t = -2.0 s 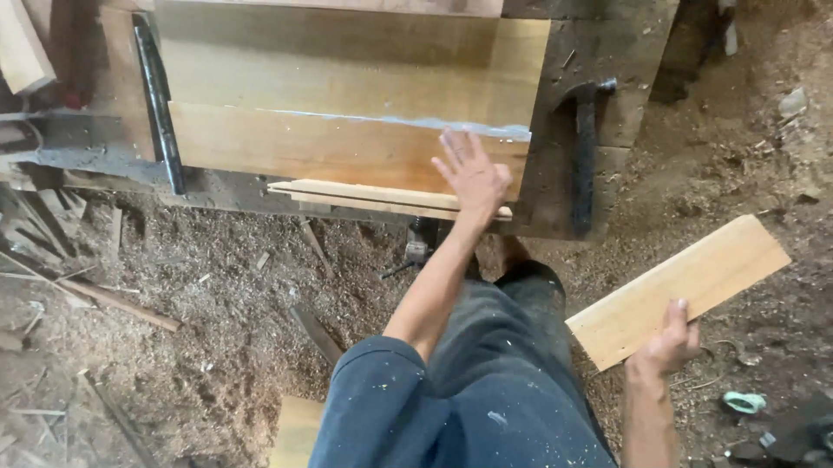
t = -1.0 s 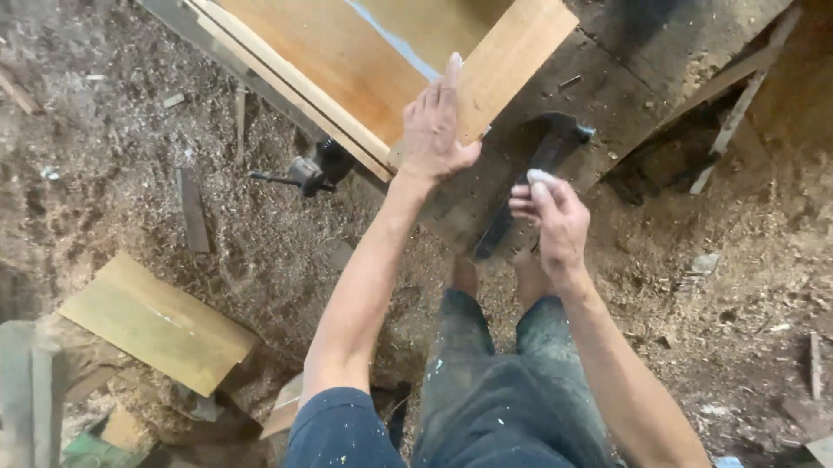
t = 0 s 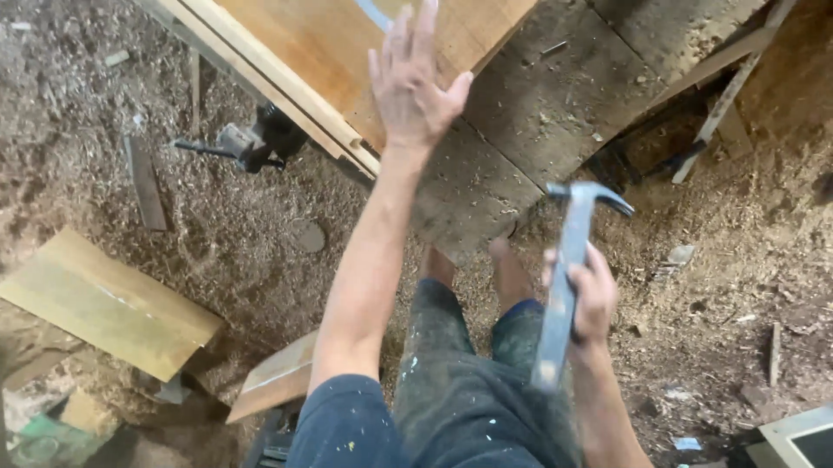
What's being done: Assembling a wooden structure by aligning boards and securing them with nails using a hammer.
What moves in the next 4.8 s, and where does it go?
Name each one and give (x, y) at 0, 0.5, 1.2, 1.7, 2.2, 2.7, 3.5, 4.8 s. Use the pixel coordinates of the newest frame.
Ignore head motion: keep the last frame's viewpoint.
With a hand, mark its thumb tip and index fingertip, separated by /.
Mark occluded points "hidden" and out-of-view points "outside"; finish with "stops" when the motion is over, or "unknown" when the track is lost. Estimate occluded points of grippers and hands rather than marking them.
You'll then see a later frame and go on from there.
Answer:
short light wooden plank: (469, 29) (470, 21) outside (436, 31) stops
claw hammer with dark handle: (568, 266) (617, 347) outside (688, 146) (644, 337) (610, 349) (606, 180) outside
left hand: (471, 73)/(429, 0) (465, 57)/outside (479, 70)/(414, 10) (498, 99)/(500, 56) (560, 69)/(563, 74) (557, 69)/(559, 85) outside (486, 42)/outside
right hand: (569, 265)/(559, 238) (608, 345)/(607, 336) (582, 49)/outside (645, 177)/(670, 146) (626, 342)/(647, 322) (599, 350)/(610, 329) (589, 225)/(609, 186) (541, 67)/(561, 27)

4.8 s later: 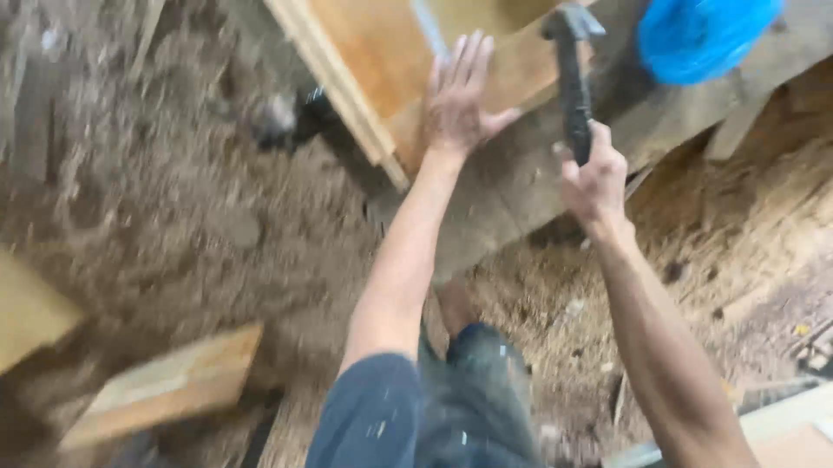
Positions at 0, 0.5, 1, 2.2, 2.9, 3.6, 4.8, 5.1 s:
claw hammer with dark handle: (574, 94) (694, 161) (598, 120) (567, 189) (515, 147) (569, 131) (698, 341) (618, 254)
left hand: (521, 117)/(492, 49) (519, 122)/(488, 45) (529, 127)/(485, 49) (427, 139)/(408, 136) (478, 248)/(453, 242) (496, 345)/(460, 345) (578, 158)/(581, 161) (459, 147)/(439, 134)
right hand: (569, 153)/(592, 131) (606, 157)/(614, 158) (579, 158)/(597, 156) (588, 239)/(591, 184) (508, 201)/(510, 171) (502, 190)/(513, 180) (685, 357)/(691, 364) (623, 291)/(630, 265)

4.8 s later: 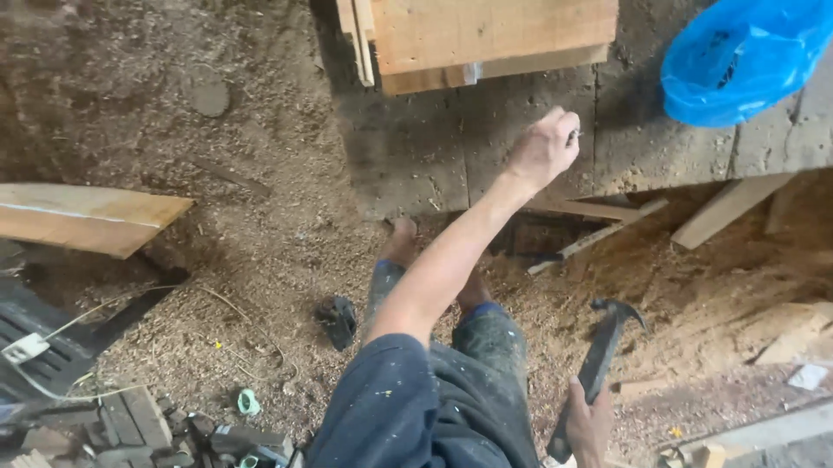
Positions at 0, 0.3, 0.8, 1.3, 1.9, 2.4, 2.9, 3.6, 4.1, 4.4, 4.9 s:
claw hammer with dark handle: (594, 368) (559, 240) (481, 79) (490, 61) (575, 55) (578, 309) (547, 379) (602, 267) (535, 47) (697, 72) (573, 44)
left hand: (567, 130)/(568, 134) (449, 38)/(431, 4) (455, 22)/outside (404, 39)/outside (416, 37)/(408, 4) (498, 129)/(502, 119) (643, 61)/(622, 30) (498, 4)/outside outside outside outside
right hand: (575, 377)/(577, 388) (546, 276)/(564, 256) (491, 141)/(514, 69) (500, 139)/(522, 137) (511, 141)/(532, 147) (555, 334)/(561, 347) (533, 392)/(527, 409) (584, 312)/(588, 311) (539, 122)/(572, 56) (612, 78)/(629, 54) (564, 119)/(566, 122)

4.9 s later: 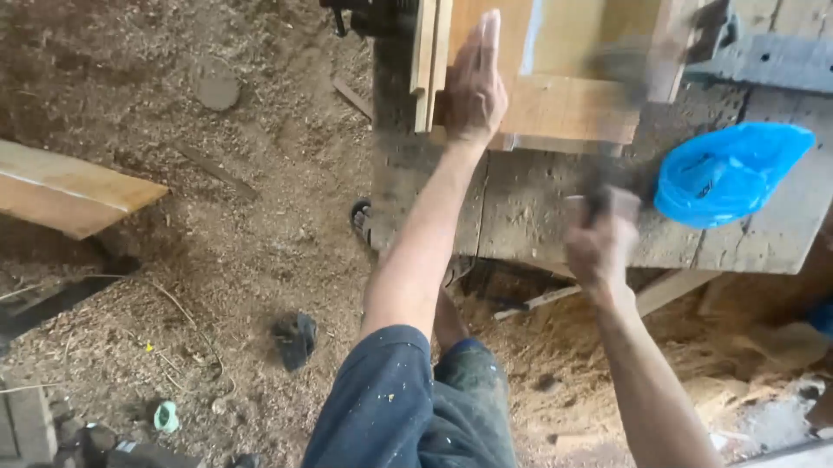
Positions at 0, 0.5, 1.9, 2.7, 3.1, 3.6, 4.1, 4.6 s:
claw hammer with dark handle: (612, 143) (586, 158) hidden hidden (520, 419) (601, 289) (612, 201) (599, 175)
blue plastic bag of nails: (729, 172) (729, 172) (711, 183) (745, 175) (728, 173) stops
left hand: (478, 58)/(492, 17) (481, 76)/(490, 38) (691, 170)/(694, 175) (683, 178)/(672, 172) (554, 204)/(556, 184) (541, 143)/(540, 136) (550, 116)/(549, 105) (548, 118)/(550, 105)
right hand: (594, 201)/(594, 203) (573, 202)/(594, 196) unknown

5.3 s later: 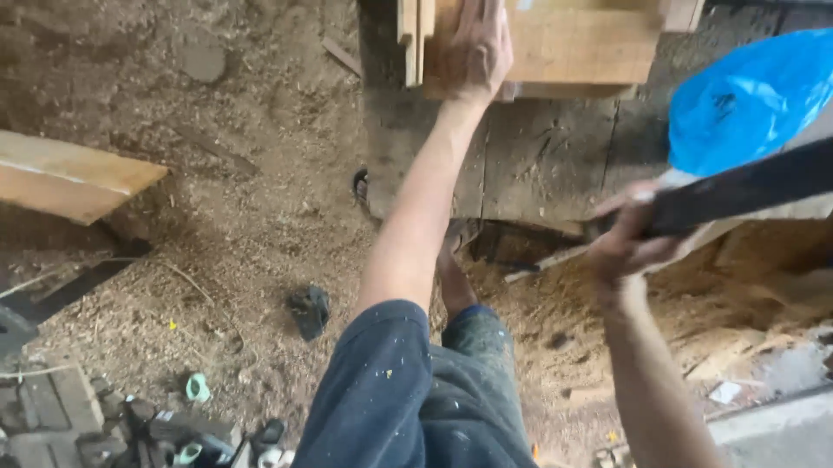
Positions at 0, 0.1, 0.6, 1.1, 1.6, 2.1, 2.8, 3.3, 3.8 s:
claw hammer with dark handle: (742, 189) (580, 138) (615, 128) (589, 290) (583, 274) (638, 105) (792, 110) (608, 105) (634, 292)
left hand: (491, 11)/outside (496, 7)/outside (483, 17)/outside (528, 144)/(525, 145) (552, 103)/(559, 64) (583, 26)/outside (518, 2)/outside (515, 1)/outside (540, 155)/(543, 135)
right hand: (628, 188)/(647, 181) (588, 183)/(595, 190) (580, 176)/(600, 172) (560, 308)/(565, 310) (563, 311)/(568, 299) (629, 166)/(680, 108) (696, 135)/(702, 133) (609, 153)/(625, 151) (594, 315)/(596, 316)

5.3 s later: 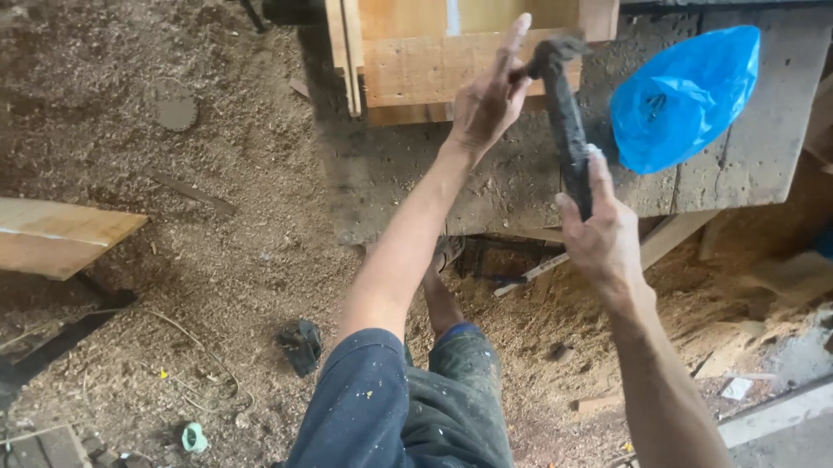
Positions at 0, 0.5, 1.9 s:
claw hammer with dark handle: (569, 137) (555, 132) (601, 246)
left hand: (525, 74)/(517, 31) (451, 35)/outside (434, 123)/(414, 89)
right hand: (566, 198)/(606, 144) (541, 188)/(556, 188) (567, 259)/(572, 263)

